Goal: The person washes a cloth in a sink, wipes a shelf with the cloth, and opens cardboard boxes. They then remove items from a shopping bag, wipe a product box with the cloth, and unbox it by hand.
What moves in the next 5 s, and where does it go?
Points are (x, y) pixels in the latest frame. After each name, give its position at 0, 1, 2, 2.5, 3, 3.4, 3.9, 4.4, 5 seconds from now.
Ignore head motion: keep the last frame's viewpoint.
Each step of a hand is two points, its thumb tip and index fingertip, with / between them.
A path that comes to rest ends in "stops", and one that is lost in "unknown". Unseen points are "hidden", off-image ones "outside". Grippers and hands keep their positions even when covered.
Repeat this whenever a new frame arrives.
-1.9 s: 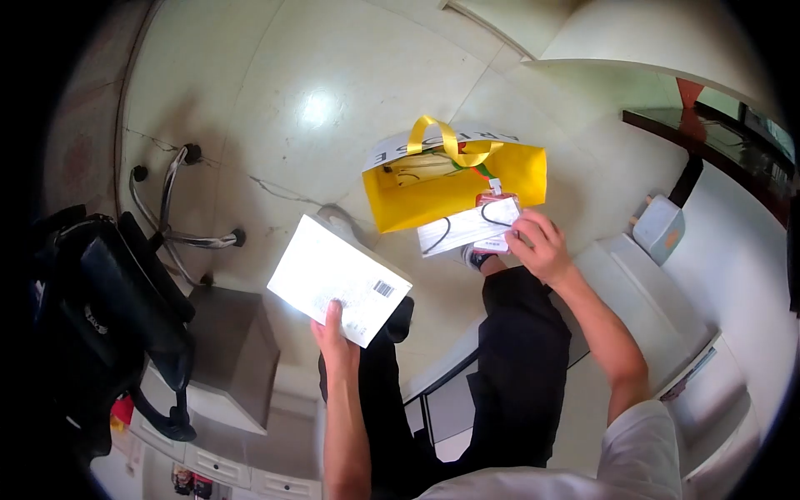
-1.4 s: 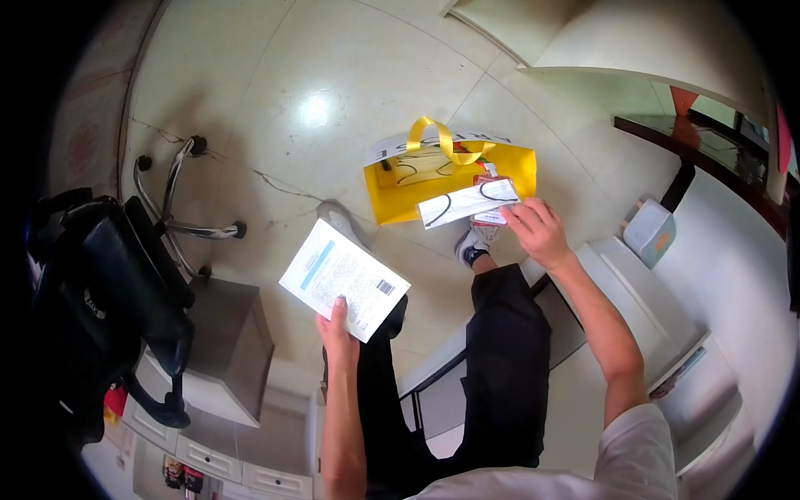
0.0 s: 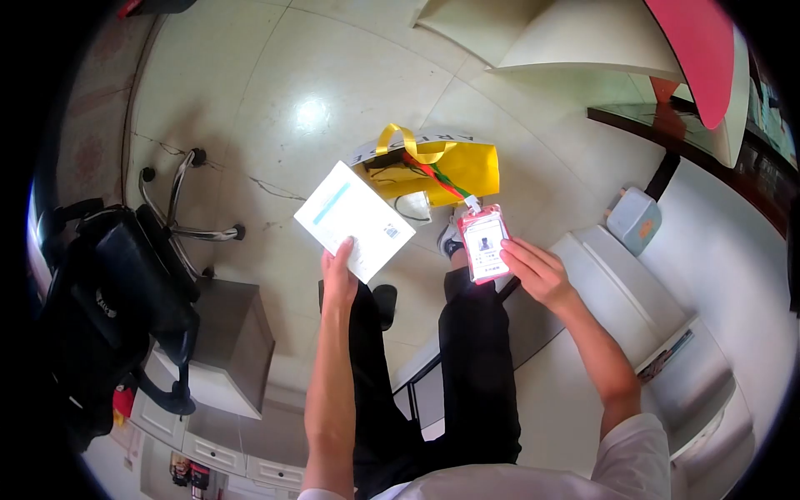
white product box: (354, 221) (357, 234) outside hidden hidden hidden hidden hidden hidden
ID badges with red and green lanyards: (484, 244) (657, 288) (697, 409) hidden hidden hidden hidden hidden hidden
left hand: (350, 239)/(349, 228) (352, 252)/(351, 237) outside/(549, 487) unknown
right hand: (515, 263)/(506, 252) (682, 323)/(679, 302) (714, 450)/(715, 435) unknown

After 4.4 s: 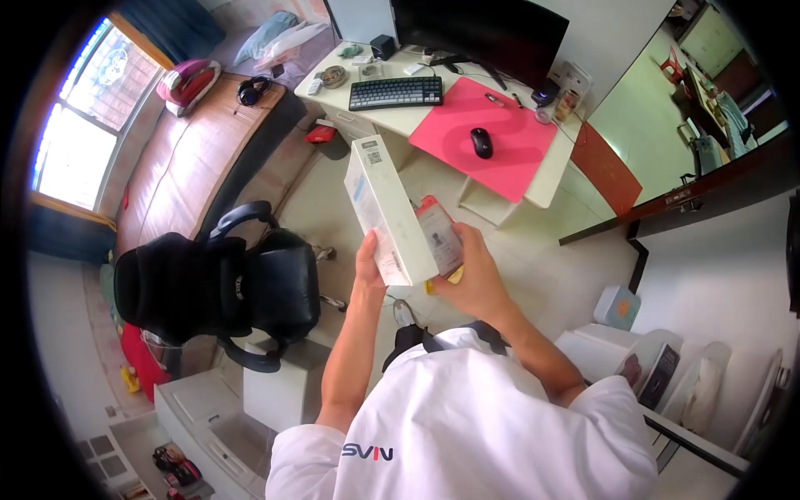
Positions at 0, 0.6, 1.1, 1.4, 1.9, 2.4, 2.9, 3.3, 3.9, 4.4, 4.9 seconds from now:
white product box: (390, 212) (400, 215) (388, 217) (386, 217) (394, 219) (437, 233) (439, 190) (415, 216) (471, 220) (473, 201) (453, 238)
ID badges with red and green lanyards: (439, 237) (447, 231) (444, 237) (443, 236) (449, 228) (460, 237) (469, 246) (505, 214) (522, 211) (532, 209) (547, 170)
left hand: (367, 234)/(392, 214) (377, 235)/(403, 214) (365, 235)/(391, 223) (366, 238)/(393, 220) (372, 235)/(391, 220) (414, 240)/(433, 230) (421, 194)/(437, 196) (394, 220)/(417, 211) (452, 213)/(467, 215) (464, 205)/(469, 203) (447, 243)/(446, 236)
right hand: (436, 274)/(457, 226) (432, 258)/(462, 231) (459, 229)/(456, 233) (465, 224)/(453, 228) (456, 233)/(447, 218) (466, 224)/(460, 207) (488, 262)/(482, 259) (513, 220)/(508, 202) (497, 248)/(489, 238) (539, 218)/(534, 207) (545, 182)/(551, 175)

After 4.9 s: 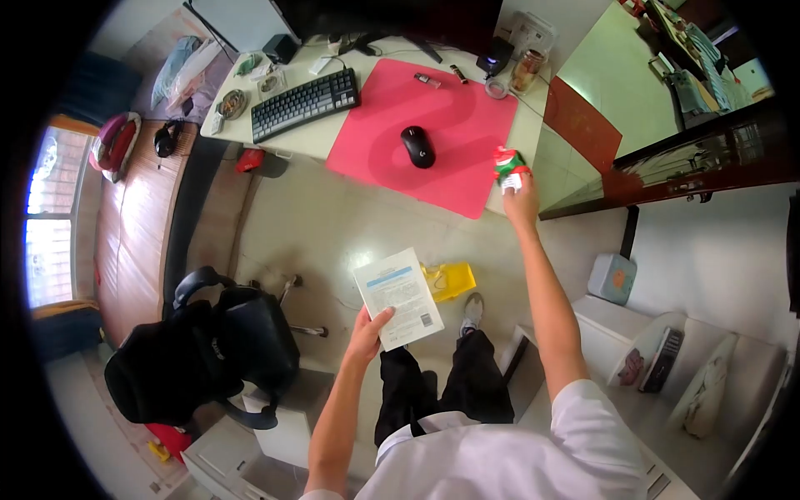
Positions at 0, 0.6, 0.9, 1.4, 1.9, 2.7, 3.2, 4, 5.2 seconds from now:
white product box: (398, 299) (395, 296) (382, 317) (411, 326) (423, 324) (364, 398) outside outside outside
ID badges with red and green lanyards: (510, 170) (529, 170) (532, 165) (547, 155) stops
left hand: (391, 310)/(390, 295) (392, 305)/(390, 296) (381, 324)/(378, 319) (407, 331)/(407, 327) (411, 327)/(415, 336) (374, 426)/(379, 415) outside outside outside
right hand: (509, 187)/(516, 174) (514, 178)/(522, 176) (514, 179)/(532, 182) (503, 246)/(506, 240) (428, 318)/(428, 313) (366, 390)/(368, 385) outside outside outside

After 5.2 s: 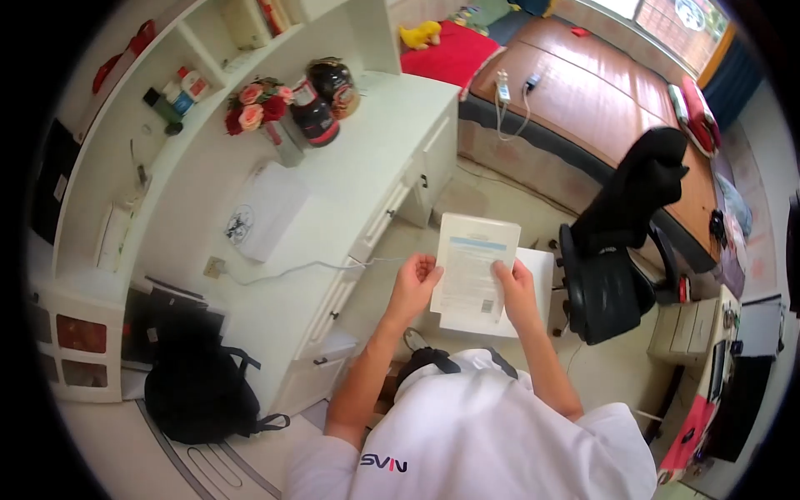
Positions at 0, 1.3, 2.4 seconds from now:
white product box: (475, 269) (561, 340) (640, 475)
left hand: (440, 268)/(437, 263) (559, 313)/(565, 293) (657, 461)/(660, 458)
right hand: (496, 264)/(490, 260) (579, 344)/(565, 337) (641, 484)/(639, 475)

